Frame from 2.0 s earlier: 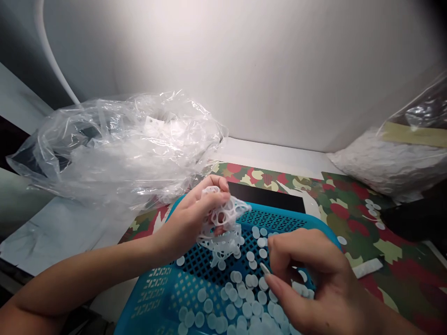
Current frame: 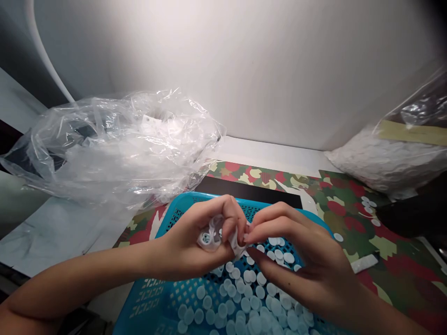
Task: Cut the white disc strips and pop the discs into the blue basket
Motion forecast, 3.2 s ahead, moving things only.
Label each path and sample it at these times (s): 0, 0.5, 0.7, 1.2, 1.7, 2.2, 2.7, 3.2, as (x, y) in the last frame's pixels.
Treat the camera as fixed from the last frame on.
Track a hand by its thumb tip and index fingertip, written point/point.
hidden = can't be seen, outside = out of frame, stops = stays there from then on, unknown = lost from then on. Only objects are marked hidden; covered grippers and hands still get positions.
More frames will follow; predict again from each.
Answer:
white perforated strip: (222, 236) (225, 232) (225, 232) (223, 237) (217, 231) (210, 215) (190, 223) (169, 231)
left hand: (245, 246)/(227, 245) (246, 231)/(220, 230) (245, 234)/(220, 235) (240, 242)/(221, 246) (218, 195)/(199, 203) (210, 184)/(197, 187) (176, 166)/(179, 174) (155, 158)/(163, 187)
right hand: (260, 252)/(251, 248) (261, 248)/(248, 250) (261, 244)/(247, 248) (257, 251)/(244, 253) (254, 287)/(242, 294) (233, 306)/(243, 309) (243, 273)/(232, 273) (244, 276)/(215, 244)

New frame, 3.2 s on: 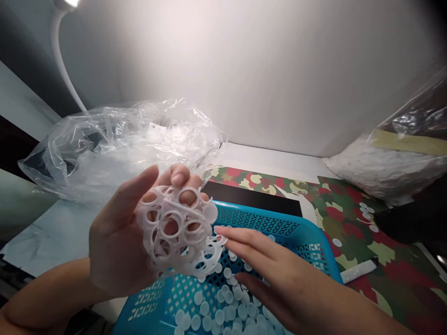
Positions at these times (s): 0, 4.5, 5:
white strip of discs: hidden (139, 131) outside
left hand: (169, 167)/(174, 192) (130, 119)/(130, 114) unknown

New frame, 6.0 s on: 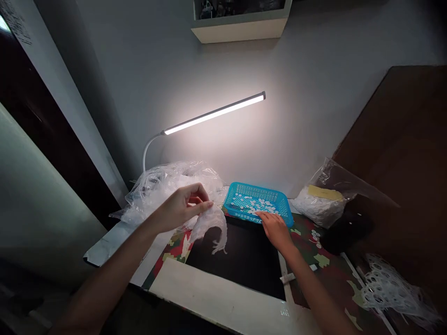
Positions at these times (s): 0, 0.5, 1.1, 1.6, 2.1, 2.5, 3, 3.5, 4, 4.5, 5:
white strip of discs: (211, 226) (223, 266) (244, 271) (258, 234) (225, 295) (227, 287) (228, 289) (250, 301) (242, 284) (240, 272) (245, 270)
white craft knife: (297, 274) (297, 274) (297, 274) (297, 274) (297, 274) (297, 274) (297, 274) (297, 274) (297, 274) (297, 279) (261, 238)
left hand: (214, 206)/(207, 207) (219, 236)/(221, 250) (230, 269)/(224, 276) (243, 224)/(249, 223) (205, 300)/(221, 298) (219, 271)/(218, 255) (224, 275)/(228, 266) (241, 290)/(256, 312) (238, 228)/(237, 222) (262, 259)/(259, 257) (253, 274)/(253, 248)
right hand: (260, 221)/(253, 214) (235, 281)/(231, 270) (266, 252)/(268, 269) (267, 234)/(263, 244) outside (247, 308)/(249, 321) (234, 255)/(240, 249) (263, 305)/(281, 273) (257, 239)/(257, 237) (317, 277)/(300, 269) (259, 242)/(251, 238)

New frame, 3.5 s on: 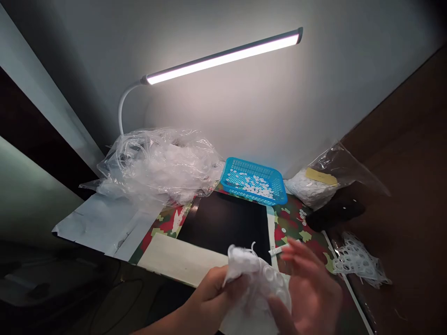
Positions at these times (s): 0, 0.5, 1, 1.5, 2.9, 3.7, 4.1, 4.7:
white strip of discs: (253, 288) (233, 258) (236, 252) (236, 245) (235, 245) (237, 252) stops
white craft knife: (279, 249) (279, 249) (286, 254) (261, 220) (255, 219) (264, 217) (262, 223) (256, 220)
left hand: (245, 280)/(257, 297) (233, 206)/(231, 200) (260, 241)/(255, 237) (244, 248)/(245, 225) stops
right hand: (274, 302)/(296, 267) (251, 218)/(251, 216) (300, 250)/(285, 243) (253, 221)/(246, 217) (243, 220)/(238, 216) (247, 216)/(242, 214) (248, 220)/(242, 218) (246, 217)/(239, 212)

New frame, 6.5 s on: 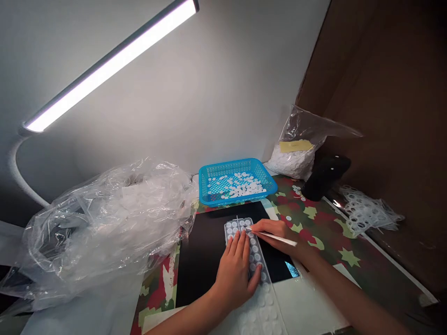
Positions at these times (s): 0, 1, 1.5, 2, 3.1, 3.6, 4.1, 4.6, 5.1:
white craft knife: (275, 236) (282, 234) (283, 234) (274, 231) (262, 243) (255, 239) (269, 241) (268, 242) (265, 238)
left hand: (260, 268)/(252, 237) (261, 268)/(256, 236) (261, 268)/(256, 237) (261, 267)/(256, 237) (260, 270)/(253, 248) (262, 270)/(254, 245) stops
right hand: (258, 232)/(250, 235) (262, 230)/(258, 232) (265, 230)/(261, 233) (259, 223)/(254, 225) (246, 241)/(240, 244) (243, 234)/(234, 232) (251, 238)/(246, 240) (252, 239)/(244, 241) (251, 234)/(244, 234)

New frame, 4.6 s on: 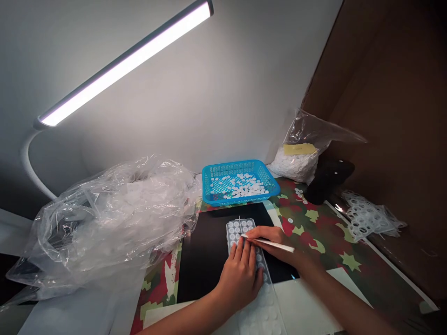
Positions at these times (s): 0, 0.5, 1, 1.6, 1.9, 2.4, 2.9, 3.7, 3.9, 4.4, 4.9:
white strip of discs: (254, 279) (254, 280) (254, 280) (253, 280) (253, 280) (253, 280) (254, 279) (255, 280) (256, 278) (249, 262) (250, 264)
white craft knife: (270, 243) (267, 238) (283, 236) (274, 244) (278, 237) (289, 244) (290, 248) (277, 240) (274, 235) (267, 220) (262, 235)
left hand: (262, 270)/(255, 246) (262, 270)/(256, 245) (262, 270)/(255, 246) (262, 269)/(255, 245) (263, 270)/(255, 245) (263, 270)/(256, 245) (262, 270)/(256, 246) (262, 269)/(257, 243) (259, 262)/(253, 236) (263, 273)/(257, 245) (264, 272)/(254, 245)
right hand: (254, 239)/(246, 241) (253, 234)/(246, 234) (260, 232)/(257, 234) (260, 236)/(251, 237) (260, 232)/(256, 233) (268, 238)/(265, 239) (268, 240)/(263, 241) (265, 233)/(254, 230) (260, 227)/(251, 226) (249, 222)/(249, 222) (244, 238)/(243, 237)

